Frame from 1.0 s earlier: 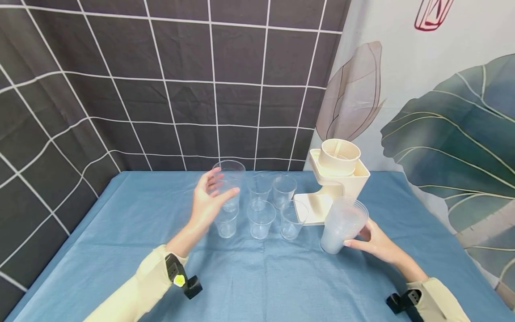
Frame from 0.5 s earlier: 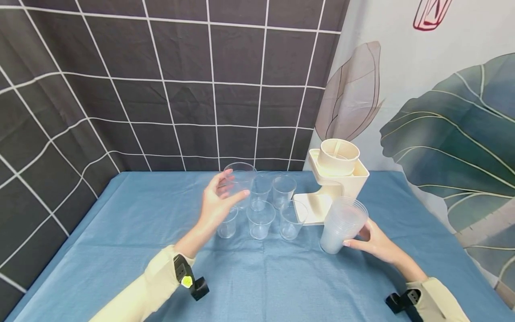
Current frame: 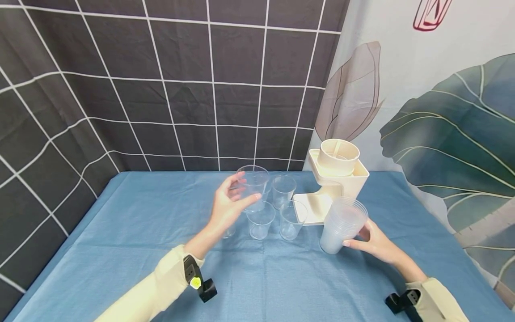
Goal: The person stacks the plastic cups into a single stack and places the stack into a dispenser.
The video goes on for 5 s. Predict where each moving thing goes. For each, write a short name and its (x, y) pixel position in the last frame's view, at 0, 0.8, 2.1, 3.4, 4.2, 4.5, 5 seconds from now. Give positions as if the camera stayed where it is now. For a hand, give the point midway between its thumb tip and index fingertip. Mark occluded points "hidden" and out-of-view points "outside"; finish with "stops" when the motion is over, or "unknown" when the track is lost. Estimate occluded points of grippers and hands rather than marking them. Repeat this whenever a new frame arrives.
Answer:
clear plastic cup: (252, 187) (269, 191) (294, 196) (313, 190) (328, 188) (332, 187) (341, 185)
left hand: (254, 184) (272, 188) (295, 193) (315, 187) (331, 185) (335, 182) (343, 179)

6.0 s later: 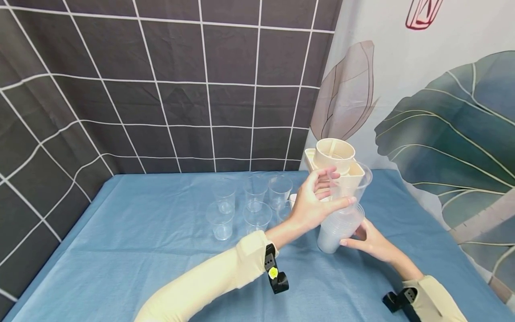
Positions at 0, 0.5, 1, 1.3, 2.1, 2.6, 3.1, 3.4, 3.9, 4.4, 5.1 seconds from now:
clear plastic cup: (347, 189) (348, 194) (348, 198) (347, 202) (346, 207) (344, 210) (345, 212) (344, 215) (343, 219) stops
left hand: (348, 183) (349, 188) (349, 192) (349, 194) (349, 200) (349, 203) stops

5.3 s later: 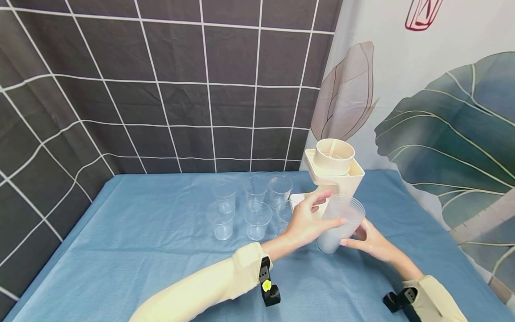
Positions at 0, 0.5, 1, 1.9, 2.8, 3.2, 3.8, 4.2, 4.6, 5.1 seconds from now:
left hand: (343, 204) (331, 202) (319, 205) (285, 204) (256, 201) (240, 203) (219, 204) (217, 207) (217, 210) (219, 214)

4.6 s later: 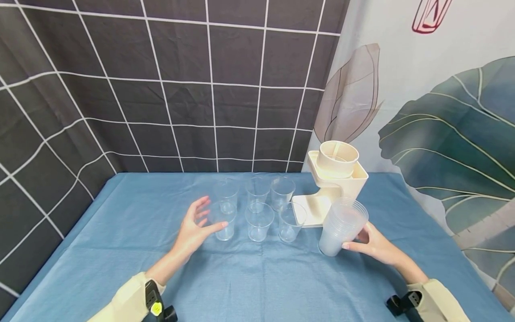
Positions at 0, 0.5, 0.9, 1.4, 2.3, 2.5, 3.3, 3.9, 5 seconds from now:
clear plastic cup: (223, 222) (223, 222) (223, 222) (223, 222) (223, 222) (223, 222) (225, 223) (226, 219) (236, 216)
left hand: (219, 210) (221, 214) (224, 218) (226, 219) (226, 218) (225, 217) (227, 218) (228, 214) (237, 214)

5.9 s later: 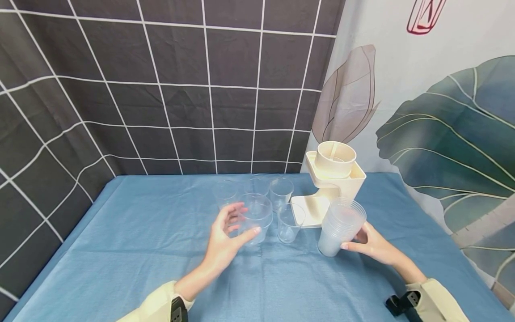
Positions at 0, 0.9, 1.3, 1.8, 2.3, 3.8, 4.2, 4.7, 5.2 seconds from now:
clear plastic cup: (254, 218) (280, 218) (287, 216) (295, 211) (303, 205) (323, 194) (329, 190) (336, 188) (344, 188)
left hand: (255, 217) (281, 215) (286, 212) (296, 210) (303, 204) (323, 190) (328, 186) (336, 184) (342, 185)

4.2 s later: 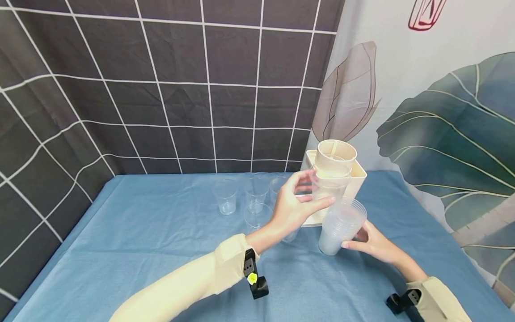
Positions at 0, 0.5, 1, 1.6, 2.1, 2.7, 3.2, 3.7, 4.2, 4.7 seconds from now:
clear plastic cup: (329, 190) (337, 188) (345, 187) (348, 192) (349, 197) (349, 204) (348, 210) (347, 216) (347, 219) (346, 221)
left hand: (328, 185) (336, 183) (342, 184) (347, 189) (349, 192) (350, 197) (349, 202) stops

